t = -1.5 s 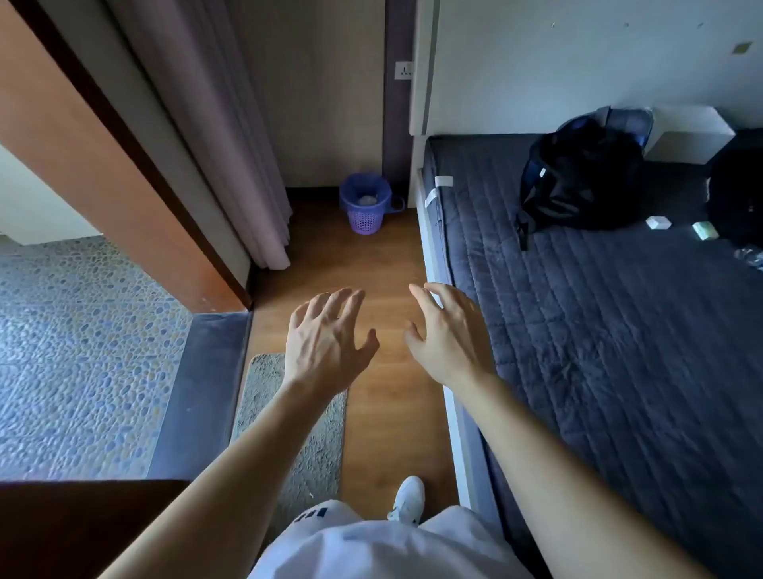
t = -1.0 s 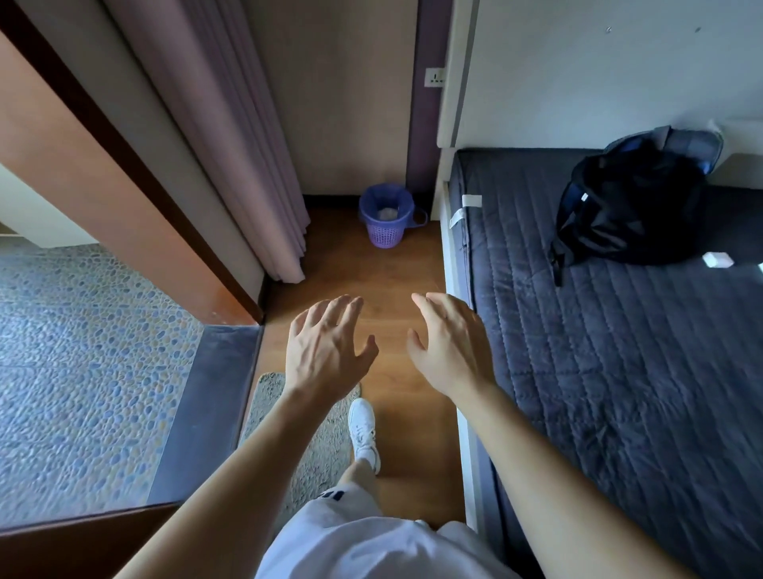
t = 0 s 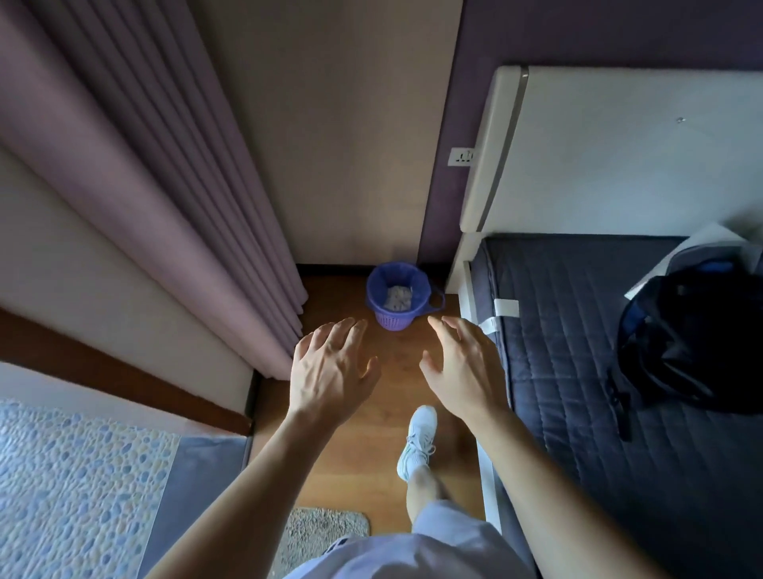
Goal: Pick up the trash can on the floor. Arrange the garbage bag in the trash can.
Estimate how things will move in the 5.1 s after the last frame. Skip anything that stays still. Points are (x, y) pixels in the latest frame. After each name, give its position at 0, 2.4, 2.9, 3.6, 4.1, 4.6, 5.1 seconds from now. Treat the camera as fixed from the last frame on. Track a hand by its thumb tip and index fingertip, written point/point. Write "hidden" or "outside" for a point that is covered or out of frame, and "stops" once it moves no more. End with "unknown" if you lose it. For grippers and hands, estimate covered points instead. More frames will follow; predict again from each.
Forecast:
left hand: (374, 361)/(358, 327) (375, 281)/(369, 275) (376, 281)/(373, 280) (377, 277)/(377, 277) (378, 275)/(377, 273) (373, 275)/(367, 273) (362, 286)/(363, 295)
right hand: (428, 358)/(432, 326) (430, 283)/(433, 276) (422, 285)/(427, 288) (417, 275)/(419, 279) (416, 272)/(417, 271) (435, 275)/(441, 284) (410, 276)/(413, 279)

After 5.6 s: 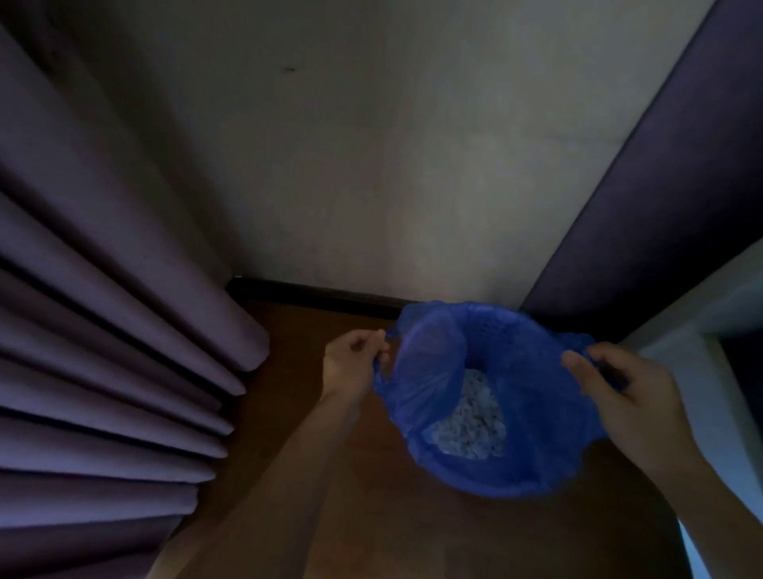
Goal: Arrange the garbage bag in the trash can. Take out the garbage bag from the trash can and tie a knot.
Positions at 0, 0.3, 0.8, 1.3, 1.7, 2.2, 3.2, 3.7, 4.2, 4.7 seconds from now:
blue plastic garbage bag: (489, 400) (488, 395) (493, 403) (486, 415) (483, 413) (486, 413) (516, 391) (515, 402) (502, 404) (502, 386)
left hand: (381, 334)/(388, 347) (409, 324)/(414, 348) (451, 310)/(449, 330) (432, 378)/(427, 360) (438, 443)/(432, 388) (440, 394)/(446, 382) (472, 269)/(477, 286) (514, 278)/(531, 275) (506, 374)/(514, 356) (452, 284)/(458, 312)
right hand: (570, 359)/(578, 385) (602, 332)/(593, 359) (576, 322)/(567, 344) (576, 401)/(575, 415) (559, 440)/(577, 388) (543, 415)/(564, 399) (650, 292)/(629, 304) (496, 330)/(530, 243) (499, 303)/(507, 313) (562, 366)/(609, 276)

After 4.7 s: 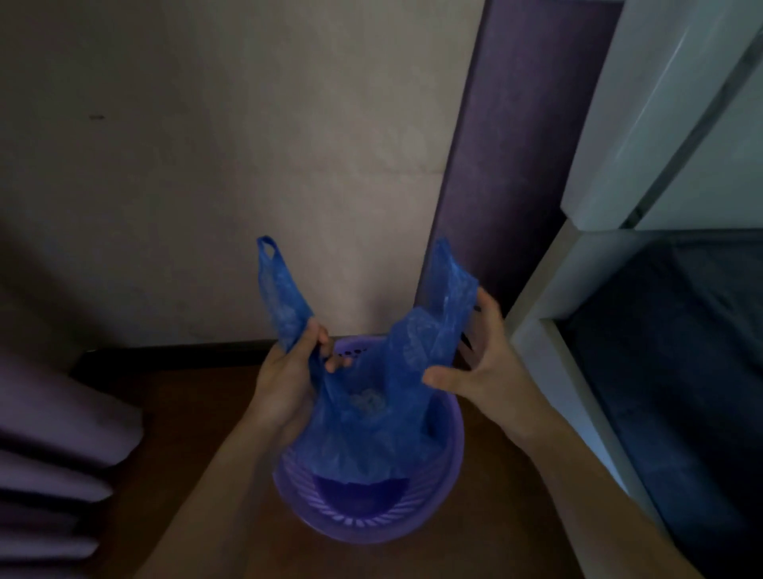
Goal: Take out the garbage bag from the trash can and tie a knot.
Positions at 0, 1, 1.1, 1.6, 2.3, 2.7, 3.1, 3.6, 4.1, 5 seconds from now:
blue plastic garbage bag: (372, 412) (386, 422) (390, 427) (395, 445) (380, 448) (384, 426) (387, 423) (370, 436) (377, 435) (357, 428)
left hand: (316, 318)/(324, 346) (383, 343)/(389, 346) (386, 370)/(393, 356) (382, 414)/(403, 383) (378, 403)/(391, 378) (380, 406)/(402, 392) (380, 389)/(391, 332) (364, 381)/(369, 372) (387, 374)/(405, 378) (355, 382)/(356, 371)
right hand: (415, 380)/(444, 288) (412, 319)/(402, 327) (385, 358)/(377, 376) (400, 402)/(405, 418) (370, 411)/(376, 365) (387, 357)/(388, 366) (389, 350)/(392, 351) (370, 398)/(374, 389) (404, 369)/(405, 352) (416, 334)/(432, 369)

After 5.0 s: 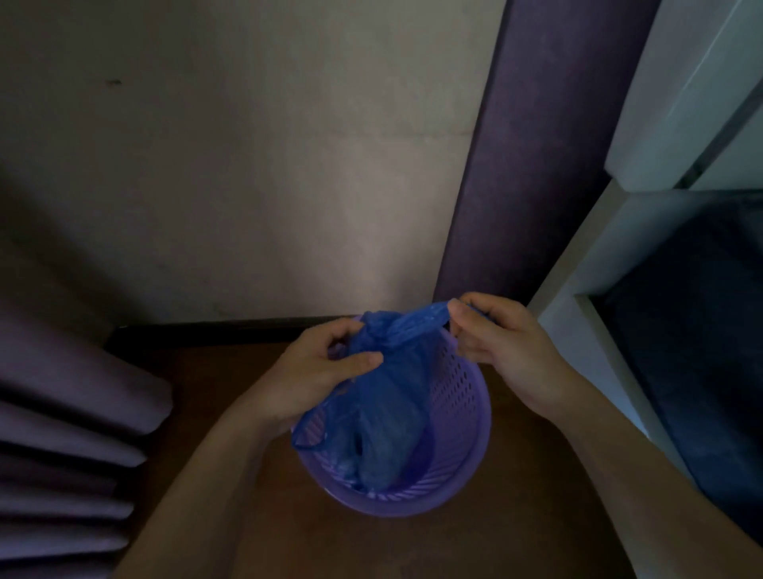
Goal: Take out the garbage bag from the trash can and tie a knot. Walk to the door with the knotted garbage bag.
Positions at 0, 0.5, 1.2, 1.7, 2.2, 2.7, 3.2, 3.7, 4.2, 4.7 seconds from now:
left hand: (378, 353)/(380, 344) (368, 379)/(373, 353) (325, 396)/(320, 406) (318, 318)/(308, 331) (321, 298)/(326, 312) (263, 298)/(268, 312) (346, 288)/(351, 318) unknown
right hand: (443, 304)/(461, 339) (455, 316)/(454, 325) (478, 292)/(475, 318) (492, 281)/(495, 306) (466, 291)/(453, 302) (518, 288)/(514, 305) (445, 280)/(441, 302) unknown

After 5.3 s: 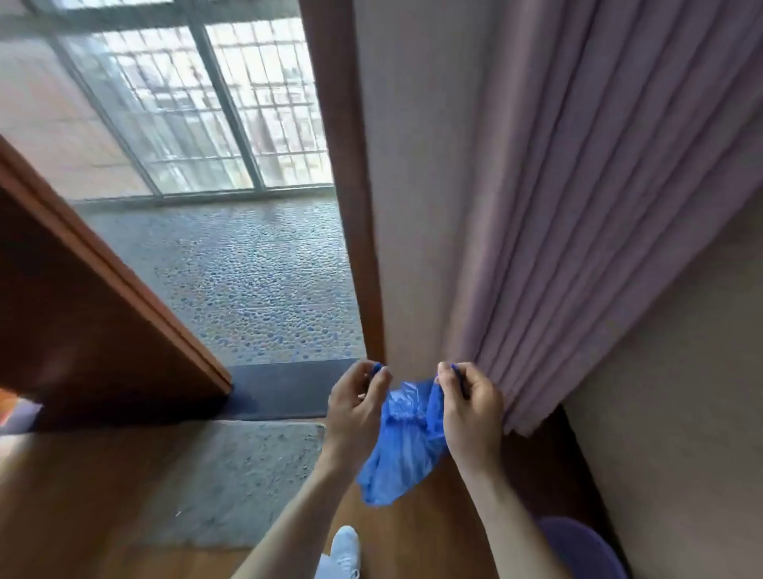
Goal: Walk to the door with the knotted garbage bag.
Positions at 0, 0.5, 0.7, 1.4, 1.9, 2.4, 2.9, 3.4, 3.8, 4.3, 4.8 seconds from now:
blue plastic garbage bag: (403, 441) (119, 549) outside outside outside outside outside outside outside hidden hidden
left hand: (384, 372)/(386, 394) (45, 490)/(71, 502) outside outside outside outside outside outside unknown
right hand: (446, 365)/(440, 389) (139, 437)/(159, 462) outside/(12, 513) outside outside outside outside outside unknown

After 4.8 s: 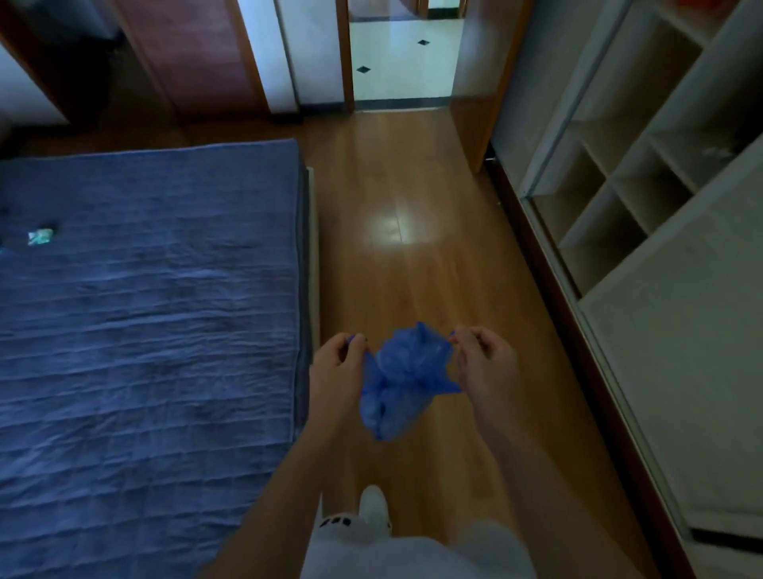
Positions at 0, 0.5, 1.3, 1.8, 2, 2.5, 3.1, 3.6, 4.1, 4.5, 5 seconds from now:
blue plastic garbage bag: (402, 381) (395, 290) (422, 130) (383, 81) (371, 51) (364, 41) outside outside outside outside outside
left hand: (358, 338)/(367, 357) (364, 239)/(372, 251) (393, 109)/(403, 113) (365, 57)/(371, 59) (356, 47)/(362, 46) (350, 12)/(354, 19) outside outside outside outside outside
right hand: (458, 329)/(448, 346) (435, 223)/(427, 235) (439, 101)/(438, 105) (400, 56)/(398, 62) (390, 42)/(387, 45) (380, 17)/(378, 24) outside outside outside outside outside

